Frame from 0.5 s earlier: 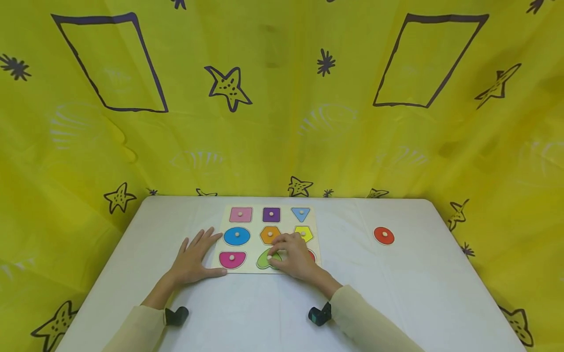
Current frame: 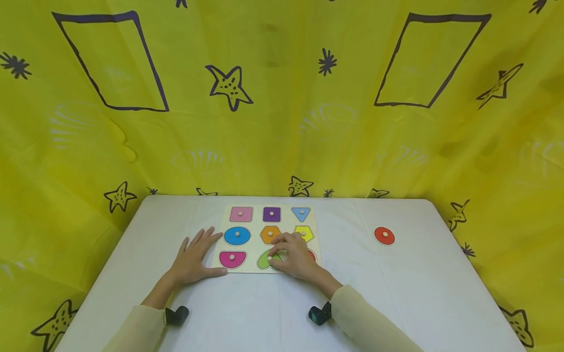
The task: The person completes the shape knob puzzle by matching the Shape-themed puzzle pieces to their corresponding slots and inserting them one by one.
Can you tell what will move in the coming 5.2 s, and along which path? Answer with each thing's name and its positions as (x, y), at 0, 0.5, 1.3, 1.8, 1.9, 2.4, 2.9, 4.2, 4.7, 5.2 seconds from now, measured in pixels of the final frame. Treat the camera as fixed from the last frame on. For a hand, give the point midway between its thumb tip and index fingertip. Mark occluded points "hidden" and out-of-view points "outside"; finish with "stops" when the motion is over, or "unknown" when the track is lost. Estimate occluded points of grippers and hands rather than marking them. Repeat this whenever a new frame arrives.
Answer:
right hand: (273, 260) (273, 260) (273, 261) (280, 250) (283, 247) (301, 236) (334, 222) (390, 223) (389, 232) (390, 235)

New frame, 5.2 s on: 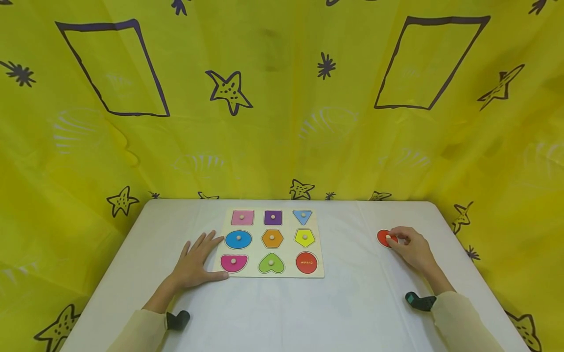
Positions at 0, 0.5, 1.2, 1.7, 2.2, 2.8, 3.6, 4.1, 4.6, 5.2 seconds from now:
red circle puzzle piece: (387, 238) (387, 238) (387, 238) (387, 237) (379, 235) (356, 235) (328, 243) (317, 250) (310, 256) (307, 261)
right hand: (393, 238) (393, 238) (393, 238) (393, 238) (385, 235) (361, 234) (333, 243) (321, 251) (314, 258) (311, 263)

